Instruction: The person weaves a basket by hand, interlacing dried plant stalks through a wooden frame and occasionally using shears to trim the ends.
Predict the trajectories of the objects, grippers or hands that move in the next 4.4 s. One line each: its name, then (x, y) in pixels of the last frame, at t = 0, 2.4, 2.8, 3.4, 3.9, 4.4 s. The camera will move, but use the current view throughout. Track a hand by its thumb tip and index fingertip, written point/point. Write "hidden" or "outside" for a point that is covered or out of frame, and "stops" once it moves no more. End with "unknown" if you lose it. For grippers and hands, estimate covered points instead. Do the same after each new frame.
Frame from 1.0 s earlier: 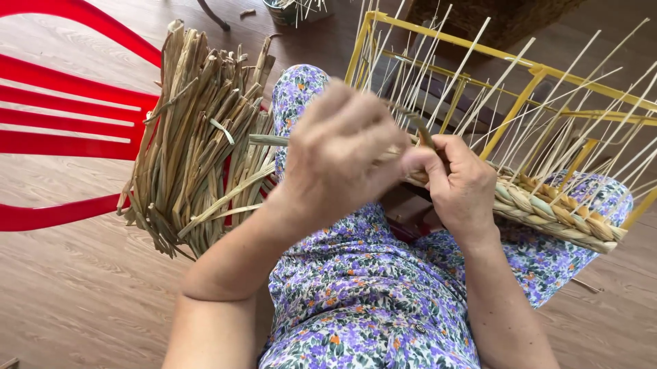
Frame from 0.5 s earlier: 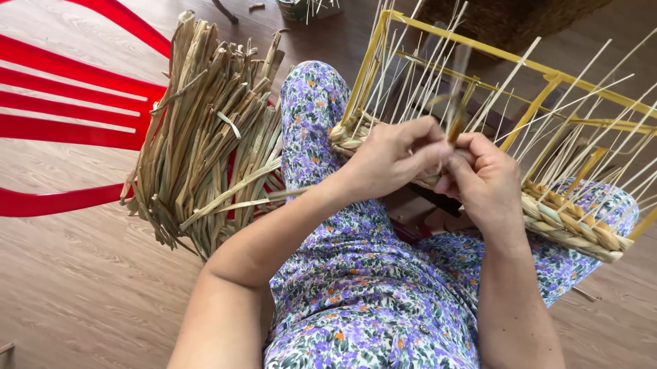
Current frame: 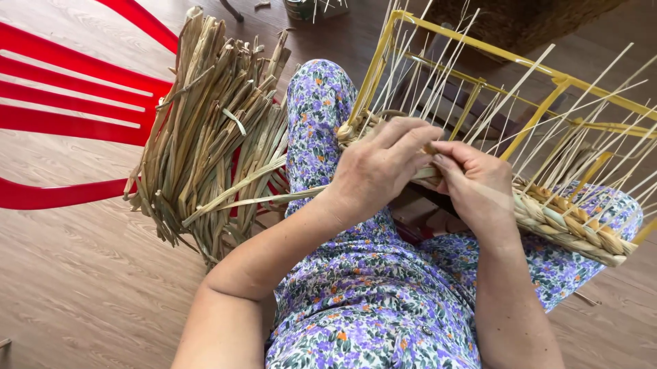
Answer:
woven basket with yellow frame: (498, 154) (483, 147) (483, 147) (501, 159) stops
greenish dried stalk: (293, 196) (379, 212) (379, 212) (438, 201) (437, 208) hidden
golden dried stalk: hidden (147, 85) (210, 119) (301, 168) (304, 167) (294, 177)
left hand: (430, 162)/(440, 140) (132, 18)/(153, 35) unknown

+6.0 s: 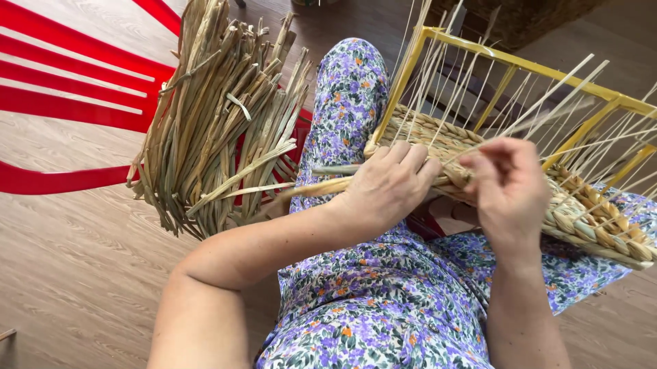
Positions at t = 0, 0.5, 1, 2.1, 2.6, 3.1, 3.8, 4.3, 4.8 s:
woven basket with yellow frame: (510, 152) (512, 151) (515, 148) (511, 149) (506, 149) (508, 145) (504, 149) (491, 138) (493, 135)
greenish dried stalk: (339, 170) (372, 169) (407, 169) hidden hidden (441, 118) (373, 157) (369, 153) (367, 147)
golden dried stalk: (313, 189) (284, 104) (348, 84) (280, 138) (245, 112) (260, 137) (354, 191) (323, 209) (324, 201)
pale dried stalk: (246, 172) (246, 172) (246, 172) (246, 172) (246, 172) (246, 172) (246, 172) (261, 155) (276, 116)
left hand: (420, 182)/(426, 164) (413, 157)/(401, 126) (437, 129)/(443, 129) (391, 183)/(416, 147) (397, 140)/(382, 126) (410, 146)/(409, 141) (351, 158)/(339, 149) (256, 166)/(249, 168) (266, 106)/(271, 106)
right hand: (469, 158)/(473, 149) (421, 163)/(428, 152) (443, 157)/(445, 148) (442, 152)/(445, 151) (404, 154)/(404, 143) (421, 144)/(421, 138) (408, 148)/(411, 145) (412, 148)/(411, 141) (417, 147)/(419, 132)

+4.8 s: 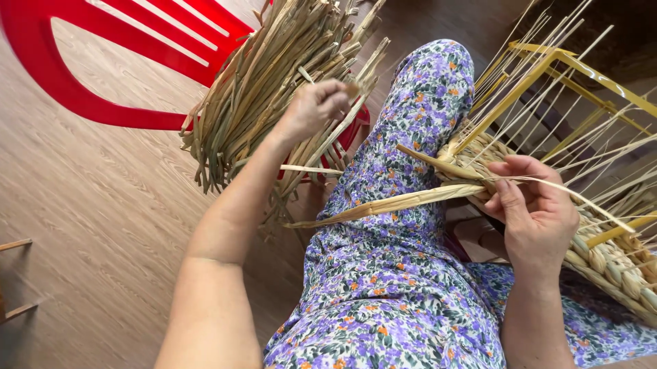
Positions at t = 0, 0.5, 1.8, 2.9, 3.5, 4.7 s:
woven basket with yellow frame: (565, 184) (595, 199) (594, 202) (592, 201) (590, 202) (596, 191)
greenish dried stalk: (436, 163) (418, 148) (424, 144) hidden hidden hidden
golden dried stalk: (385, 205) hidden hidden (473, 127) (428, 86) hidden
pale dried stalk: (344, 108) (374, 154) (383, 156) (348, 175) (432, 190) (449, 149)
left hand: (344, 96)/(347, 98) (477, 200)/(490, 183) (463, 190)/(471, 179) (476, 178)/(470, 167) (491, 138)/(491, 127) (414, 154)/(397, 145)
right hand: (500, 177)/(507, 163) (498, 190)/(507, 191) (502, 175)/(508, 174) (482, 172)/(488, 169) (480, 163)/(474, 153) (447, 171)/(459, 155)

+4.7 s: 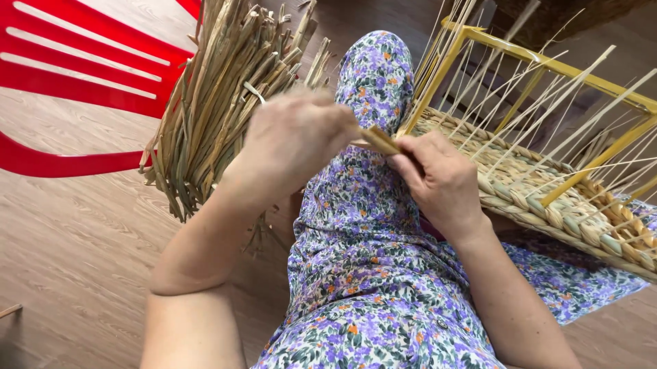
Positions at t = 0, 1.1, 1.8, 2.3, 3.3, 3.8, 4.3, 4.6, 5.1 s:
golden dried stalk: hidden (364, 174) (345, 184) (345, 184) (315, 154) (359, 91) (375, 86) (377, 85) (394, 78)
pale dried stalk: (375, 138) (391, 75) (418, 44) (294, 104) (299, 61) (295, 157) (307, 138) (304, 112) (309, 85)
left hand: (355, 148)/(339, 142) (410, 122)/(427, 120) (350, 94)/(362, 98) (225, 82)/(251, 91) (374, 141)/(377, 139) (400, 118)/(398, 107) (403, 139)/(414, 140) (407, 149)/(412, 138) (399, 137)/(399, 130)
right hand: (393, 159)/(400, 141) (415, 137)/(409, 137) (555, 174)/(547, 165) (481, 175)/(475, 157) (381, 126)/(387, 121) (419, 146)/(412, 125) (429, 128)/(451, 106) (427, 128)/(445, 101) (427, 166)/(422, 140)

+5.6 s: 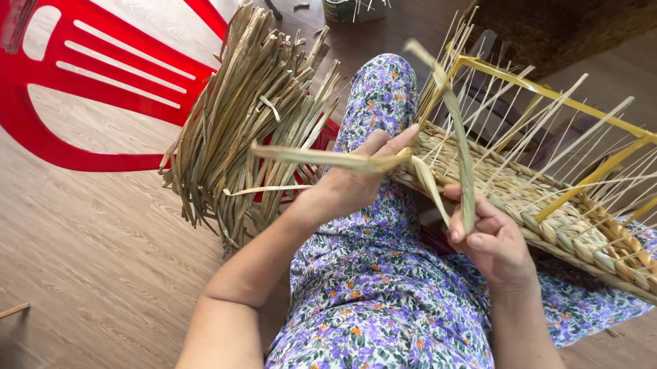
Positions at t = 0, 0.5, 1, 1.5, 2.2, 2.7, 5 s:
golden dried stalk: (465, 184) (452, 264) (469, 284) (459, 284) (452, 260) (544, 237) (518, 216)
pale dried stalk: (328, 158) (432, 184) (432, 133) (498, 80) (553, 242) (628, 172) hidden
left hand: (386, 162)/(404, 147) (420, 156)/(425, 142) (417, 159)/(422, 143) (424, 159)/(428, 152) (434, 149)/(430, 141) (437, 164)/(431, 166) (458, 180)/(459, 162)
right hand: (474, 240)/(451, 200) (525, 337)/(495, 337) (446, 151)/(439, 143) (453, 177)/(462, 156) (546, 272)/(569, 241) (491, 202)/(485, 190) unknown

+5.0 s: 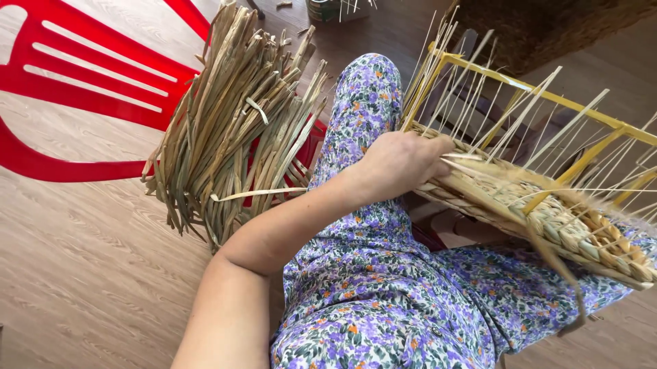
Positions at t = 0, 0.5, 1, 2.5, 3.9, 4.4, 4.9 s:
golden dried stalk: (503, 210) (510, 177) (545, 155) (525, 223) (475, 223) (473, 260) (480, 211)
pale dried stalk: hidden (467, 212) (464, 250) (452, 212) (572, 154) (504, 209) (517, 209)
left hand: (446, 176)/(447, 158) (427, 155)/(439, 140) (441, 169)/(462, 155) (451, 146)/(451, 137) (457, 161)/(460, 156) (469, 169)/(477, 164) (455, 191)/(472, 157)

